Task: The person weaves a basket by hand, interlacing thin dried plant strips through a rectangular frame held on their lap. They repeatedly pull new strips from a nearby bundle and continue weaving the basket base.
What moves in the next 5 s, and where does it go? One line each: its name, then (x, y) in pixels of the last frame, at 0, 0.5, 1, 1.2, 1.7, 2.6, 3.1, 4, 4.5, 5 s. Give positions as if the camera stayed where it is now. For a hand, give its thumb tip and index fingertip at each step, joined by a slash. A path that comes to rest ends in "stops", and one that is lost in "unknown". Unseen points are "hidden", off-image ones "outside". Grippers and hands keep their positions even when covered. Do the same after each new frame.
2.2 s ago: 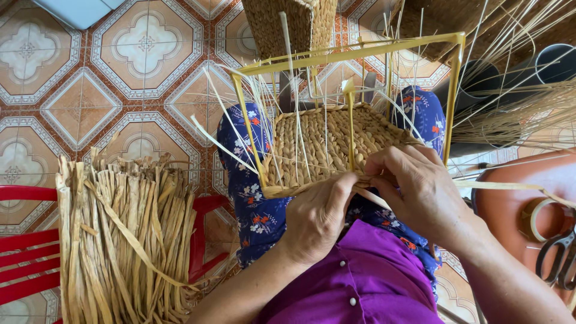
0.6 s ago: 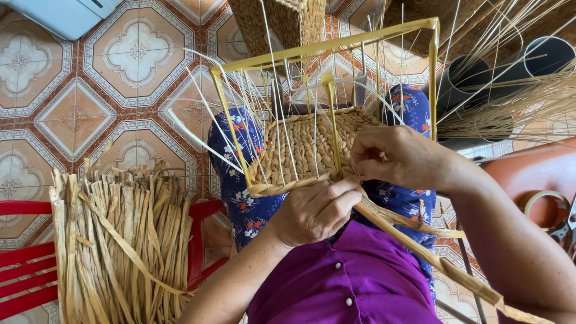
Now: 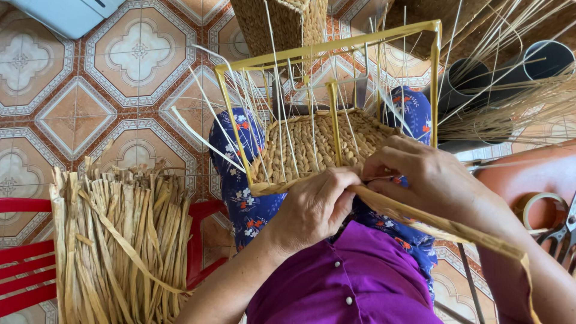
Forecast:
dried plant strip: (450, 229) (458, 227) (440, 251) (431, 249) (445, 225) (409, 179) (408, 182) (490, 193) (428, 165) (446, 135)
left hand: (356, 189)/(353, 181) (356, 188)/(353, 179) (354, 198)/(360, 184) (355, 200)/(361, 188) (352, 187)/(354, 178) (358, 175)/(361, 165) (368, 190)/(369, 173) (376, 185)/(373, 174) (374, 184)/(368, 172) (371, 173)/(369, 161)
right hand: (371, 185)/(370, 173) (421, 136)/(424, 122) (367, 179)/(364, 163) (356, 168)/(350, 148) (407, 173)/(401, 172) (424, 193)/(431, 178) (429, 198)/(421, 177) (402, 170)/(409, 156) (385, 185)/(377, 155) (464, 184)/(453, 189)

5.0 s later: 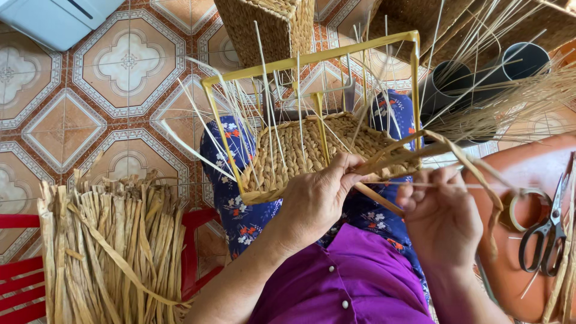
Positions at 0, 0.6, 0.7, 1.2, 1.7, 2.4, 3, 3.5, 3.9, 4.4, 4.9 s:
dried plant strip: (428, 137) (493, 129) (401, 178) (447, 188) (400, 166) (490, 226) (397, 168) (432, 166) (462, 149) (497, 153) (420, 151)
left hand: (359, 176)/(356, 164) (373, 181)/(375, 174) (370, 179)/(372, 172) (371, 192)/(355, 171) (376, 180)/(369, 170) (373, 164)/(367, 161) (372, 185)/(370, 161) (388, 166)/(384, 160) (393, 169)/(384, 164) (391, 175)/(388, 167) (405, 164)/(407, 156)
right hand: (448, 183)/(437, 189) (391, 186)/(398, 170) (391, 191)/(398, 171) (393, 216)/(399, 195) (419, 184)/(412, 173) (385, 178)/(390, 169) (409, 167)/(423, 160) (418, 201)/(416, 182) (433, 177)/(435, 158) (477, 140)/(468, 144) (410, 163)/(425, 143)

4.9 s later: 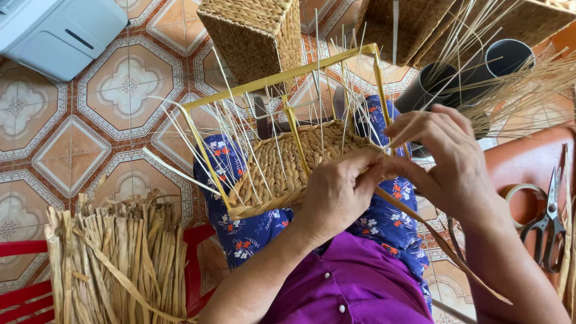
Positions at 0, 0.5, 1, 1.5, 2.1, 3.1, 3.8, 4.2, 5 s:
partly woven basket with yellow frame: (299, 151) (299, 151) (295, 147) (291, 148) (283, 152) (300, 146) stops
dried plant strip: (396, 155) (392, 172) (385, 169) (385, 170) (389, 172) (428, 124) (407, 154) (404, 175) (405, 112)
left hand: (383, 168)/(385, 160) (373, 154)/(378, 160) (366, 140)/(370, 137) (366, 94)/(370, 102) (358, 126)/(341, 98) (387, 157)/(376, 160) (382, 153)/(375, 137) (405, 159)/(402, 155) (382, 149)/(383, 141)
right hand: (387, 167)/(399, 146) (405, 175)/(414, 167) (400, 173)/(406, 169) (398, 173)/(405, 170) (406, 173)/(411, 164) (417, 140)/(407, 128) (439, 150)/(447, 146) (422, 178)/(427, 156) (396, 151)/(398, 137)

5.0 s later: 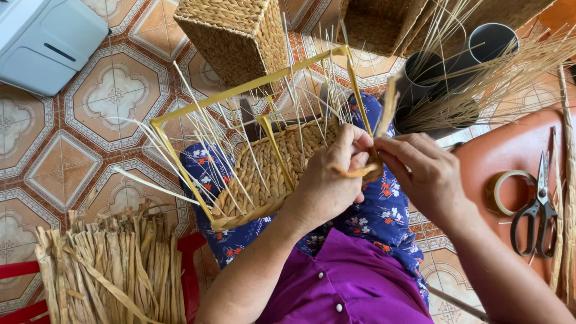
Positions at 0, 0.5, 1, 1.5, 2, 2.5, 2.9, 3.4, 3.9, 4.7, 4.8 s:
partly woven basket with yellow frame: (281, 155) (280, 155) (277, 155) (274, 156) (273, 157) (279, 156) (275, 162) (326, 146) (319, 149) (261, 176) (261, 176)
dried plant strip: (111, 292) (111, 292) (111, 292) (111, 292) (111, 292) (111, 292) (111, 292) (110, 300) (129, 294) (292, 242) (298, 244)
dried plant strip: (387, 112) (366, 68) (347, 126) (302, 245) (321, 260) (361, 275) (335, 279) stops
left hand: (363, 155)/(364, 146) (369, 149)/(359, 110) (339, 198)/(339, 202) (282, 278)/(290, 285) (353, 177)/(347, 174) (377, 194)/(368, 188) (319, 203)/(305, 202) (82, 250)/(78, 251) (87, 260)/(90, 255) (265, 267)/(262, 253) (278, 272)/(274, 248)
right hand: (379, 155)/(380, 140) (384, 176)/(382, 133) (384, 183)/(377, 154) (366, 182)/(356, 160) (370, 172)/(367, 161) (372, 168)/(366, 164) (369, 166)/(366, 165) (455, 158)/(443, 161) (427, 174)/(429, 160) (333, 239)/(334, 229) (330, 244)/(332, 233)

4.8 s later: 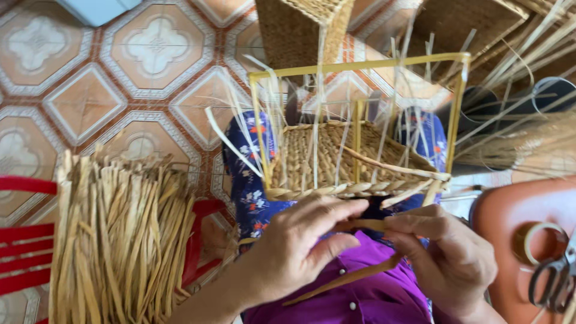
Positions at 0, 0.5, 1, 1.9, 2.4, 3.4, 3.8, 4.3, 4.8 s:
partly woven basket with yellow frame: (353, 146) (356, 144) (366, 138) (364, 139) (357, 140) (360, 141) (357, 140) (362, 141) (354, 140)
dried plant strip: (356, 225) (302, 234) (315, 226) (309, 212) (398, 197) (287, 243) (299, 236) (387, 190) (363, 260)
dried plant strip: (392, 263) (392, 263) (392, 263) (427, 186) (384, 206) (276, 169) (285, 184) (280, 183) (288, 179)
left hand: (350, 241)/(352, 218) (426, 199)/(425, 186) (436, 184)/(429, 175) (398, 200)/(405, 181) (393, 196)/(404, 176) (371, 192)/(374, 176) (396, 203)/(401, 187) (370, 202)/(371, 197) (395, 181)/(400, 160)
right hand: (391, 232)/(401, 221) (448, 181)/(454, 166) (449, 203)/(460, 198) (457, 176)/(456, 160) (421, 182)/(425, 171) (416, 183)/(415, 175) (417, 175)/(419, 171) (415, 197)/(414, 175) (410, 188)/(412, 175)

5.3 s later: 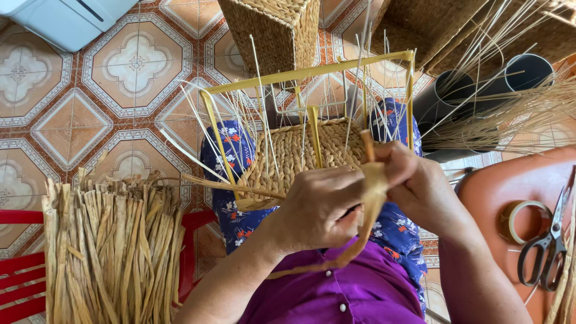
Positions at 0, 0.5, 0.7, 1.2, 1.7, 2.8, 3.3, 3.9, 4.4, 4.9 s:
dried plant strip: (353, 252) (202, 237) (212, 233) (262, 220) (232, 239) (204, 271) (226, 269) (320, 209) (292, 164) (265, 177)
dried plant strip: (248, 190) (248, 190) (248, 190) (248, 190) (359, 211) (446, 227) (224, 224) (201, 248) hidden hidden
left hand: (373, 202)/(386, 176) (326, 203)/(311, 175) (324, 204)/(316, 200) (284, 238)/(263, 221) (338, 262)/(337, 233) (348, 174)/(345, 172) (307, 197)/(301, 187) (306, 220)/(304, 221) (269, 197)/(288, 201) (321, 204)/(318, 194)
right hand: (371, 181)/(374, 169) (359, 180)/(356, 169) (362, 175)/(368, 170) (361, 174)/(366, 162) (364, 172)/(365, 150) (360, 172)/(359, 166) (346, 176)/(347, 169) (336, 197)/(330, 181) (332, 197)/(331, 180) (339, 177)/(359, 157)

